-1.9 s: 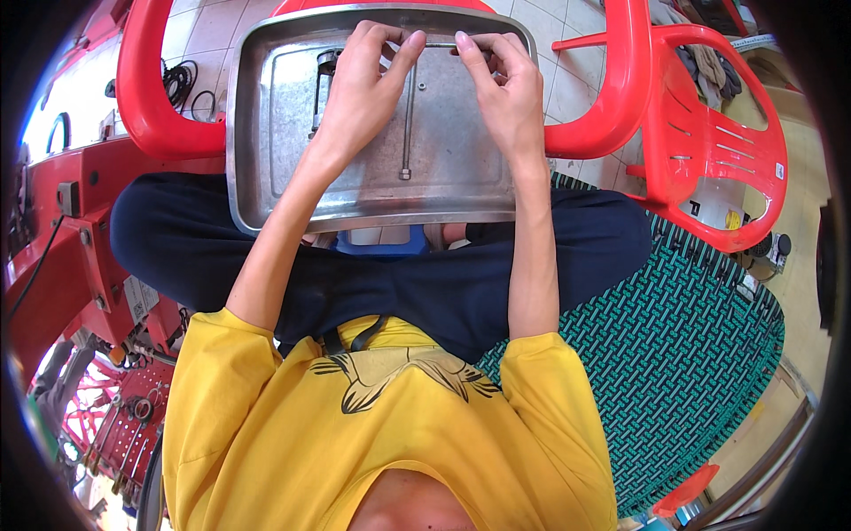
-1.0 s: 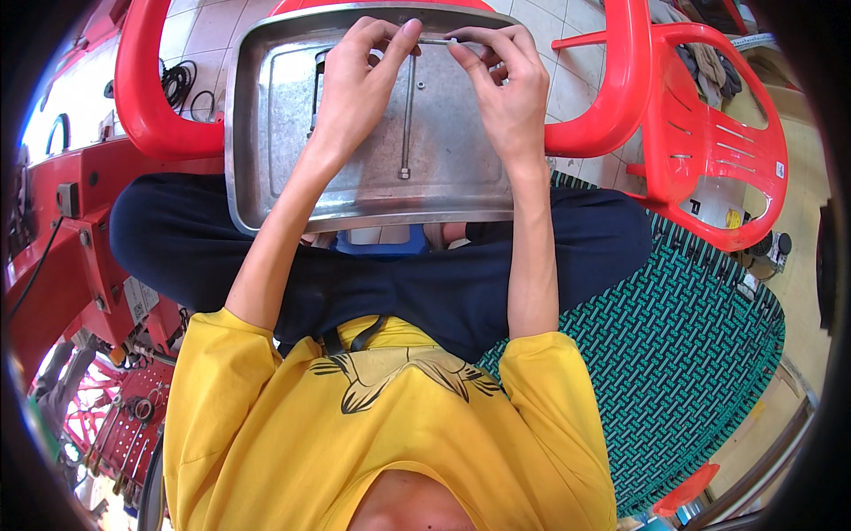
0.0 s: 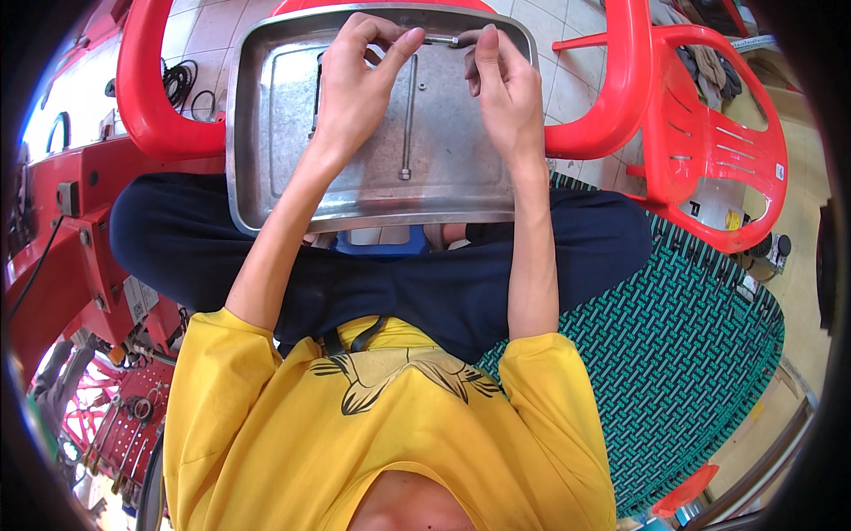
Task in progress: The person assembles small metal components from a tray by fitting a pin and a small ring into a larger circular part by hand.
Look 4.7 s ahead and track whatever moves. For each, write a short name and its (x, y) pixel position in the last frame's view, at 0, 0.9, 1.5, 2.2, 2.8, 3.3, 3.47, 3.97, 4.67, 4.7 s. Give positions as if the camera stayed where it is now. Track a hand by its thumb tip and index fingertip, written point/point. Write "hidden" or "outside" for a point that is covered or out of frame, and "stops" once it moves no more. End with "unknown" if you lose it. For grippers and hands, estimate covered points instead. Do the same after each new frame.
left hand: (422, 40)/(406, 42) (421, 38)/(403, 43) (422, 39)/(405, 46) (423, 38)/(406, 48) (425, 38)/(407, 48) (424, 39)/(406, 47) (426, 41)/(409, 48) (429, 47)/(424, 37) (430, 48)/(424, 49) (432, 48)/(426, 46)
right hand: (480, 32)/(458, 55) (486, 32)/(448, 48) (498, 29)/(450, 49) (489, 27)/(448, 48) (490, 29)/(449, 52) (473, 32)/(448, 45) (442, 47)/(443, 46) (437, 58)/(444, 48) (446, 51)/(452, 41) (445, 51)/(451, 41)

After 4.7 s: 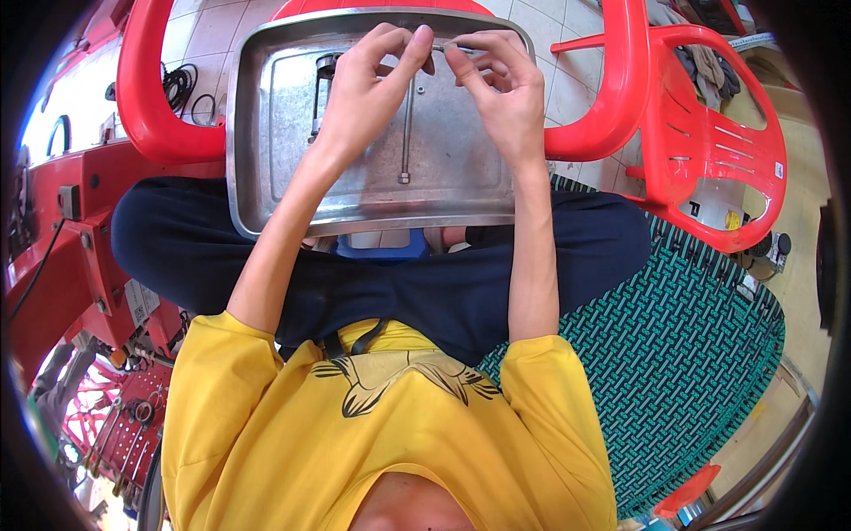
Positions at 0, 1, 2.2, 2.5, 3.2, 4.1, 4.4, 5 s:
short silver bolt with nut: (440, 48) (450, 45) (451, 47) (452, 47) (454, 51) (448, 55) stops
left hand: (430, 52)/(425, 50) (425, 53)/(416, 47) (428, 57)/(418, 50) (432, 59)/(419, 50) (435, 61)/(422, 51) (437, 63)/(436, 45) (438, 45)/(429, 72) (426, 52)/(420, 51)
right hand: (443, 55)/(449, 45) (436, 64)/(451, 40) (526, 31)/(457, 47) (523, 31)/(458, 45) (506, 31)/(457, 50) (448, 58)/(448, 49) (442, 69)/(451, 51) (437, 71)/(450, 57)

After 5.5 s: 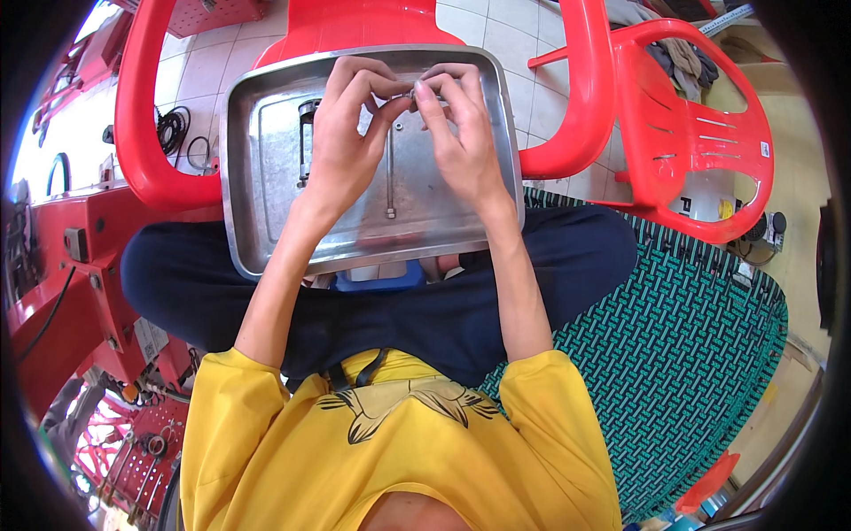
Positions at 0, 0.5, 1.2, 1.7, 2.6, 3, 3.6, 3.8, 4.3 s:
short silver bolt with nut: (414, 93) (411, 93) (416, 101) (418, 100) (418, 104) (439, 93) (447, 89) stops
left hand: (404, 101)/(398, 89) (404, 98)/(398, 94) (405, 104)/(402, 103) (411, 106)/(405, 102) (405, 111)/(406, 100) (398, 110)/(389, 89) (375, 108)/(360, 89) stops
right hand: (416, 92)/(415, 95) (408, 103)/(412, 98) (415, 103)/(416, 101) (420, 99)/(422, 98) (420, 106)/(419, 102) (431, 92)/(436, 89) (444, 105)/(454, 88) (485, 71)/(501, 58) (483, 102)/(514, 69)

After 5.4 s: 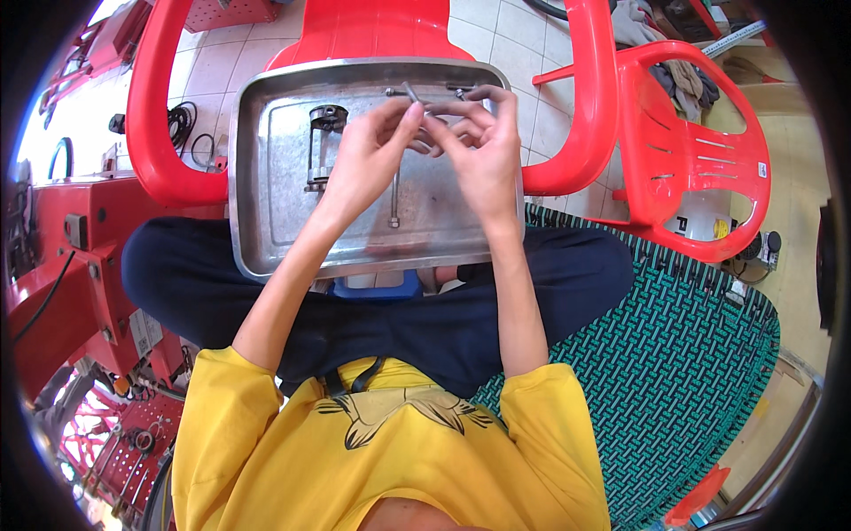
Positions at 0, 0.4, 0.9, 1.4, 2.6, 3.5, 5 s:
medium silver bolt: (418, 102) (273, 59) (291, 49) (315, 60) hidden (447, 129) (434, 128)
small silver nut: (406, 137) (406, 137) (410, 137) hidden (443, 133) hidden hidden
left hand: (423, 114)/(428, 116) (272, 62)/(300, 56) (264, 63)/(309, 73) (268, 64)/(316, 93) (418, 154)/(411, 121) (337, 73)/(312, 57) (349, 79)/(327, 65)
right hand: (431, 118)/(468, 95) (431, 126)/(443, 108) (414, 139)/(421, 128) (436, 124)/(445, 117) (466, 137)/(476, 122) (442, 137)/(454, 104) (451, 121)/(467, 108)

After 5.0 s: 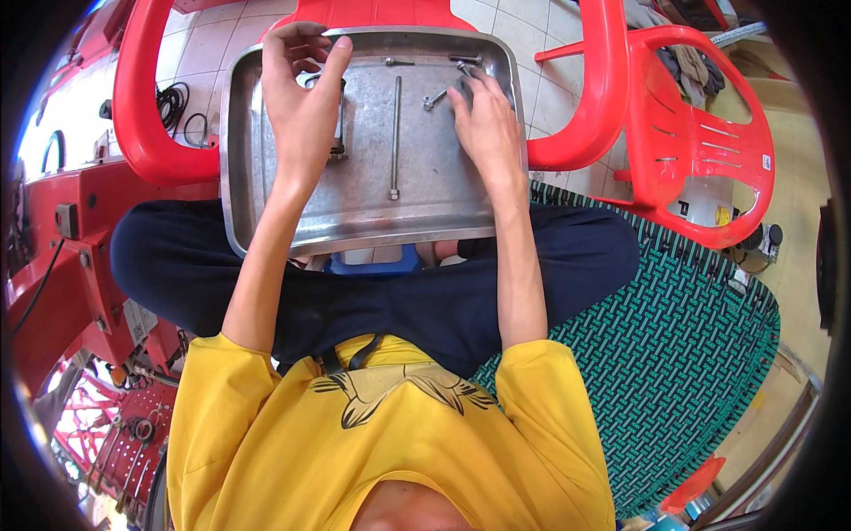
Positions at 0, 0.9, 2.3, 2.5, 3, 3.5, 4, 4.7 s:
black cylindrical metal housing: (339, 119) (339, 119) (336, 113) (332, 94) (367, 88) (378, 83) (378, 88) (377, 94)
medium silver bolt: (435, 100) (423, 68) (464, 51) (469, 58) (412, 107) (418, 95) (431, 91) (431, 90)
left hand: (348, 45)/(324, 32) (347, 44)/(323, 31) (331, 78)/(312, 79) (329, 66)/(316, 60) (356, 84)/(347, 42) (384, 97)/(360, 56) (402, 99)/(362, 66) (405, 111)/(362, 76)
right hand: (453, 92)/(469, 80) (427, 105)/(432, 82) (460, 56)/(446, 47) (459, 58)/(452, 55) (394, 112)/(412, 91) (402, 99)/(415, 79) (421, 90)/(434, 67) (419, 81)/(426, 62)

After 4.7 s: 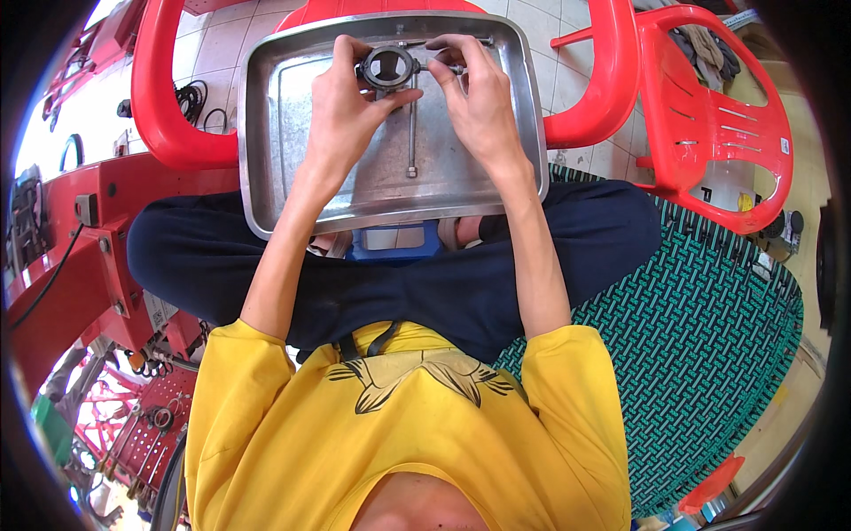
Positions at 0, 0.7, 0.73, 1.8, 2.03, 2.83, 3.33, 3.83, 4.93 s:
black cylindrical metal housing: (388, 72) (389, 75) (389, 74) (386, 74) (384, 74) (387, 74) (388, 77) (394, 79) (400, 85)
medium silver bolt: (443, 69) (443, 69) (444, 69) (435, 69) (434, 66) (439, 68) (436, 72) (445, 74) (449, 87)
right hand: (431, 61)/(436, 42) (429, 55)/(438, 61) (430, 55)/(436, 61) (433, 65)/(447, 52) (446, 65)/(460, 48) (452, 63)/(452, 60) (443, 64)/(448, 71) (450, 73)/(455, 76) (449, 80)/(457, 76)

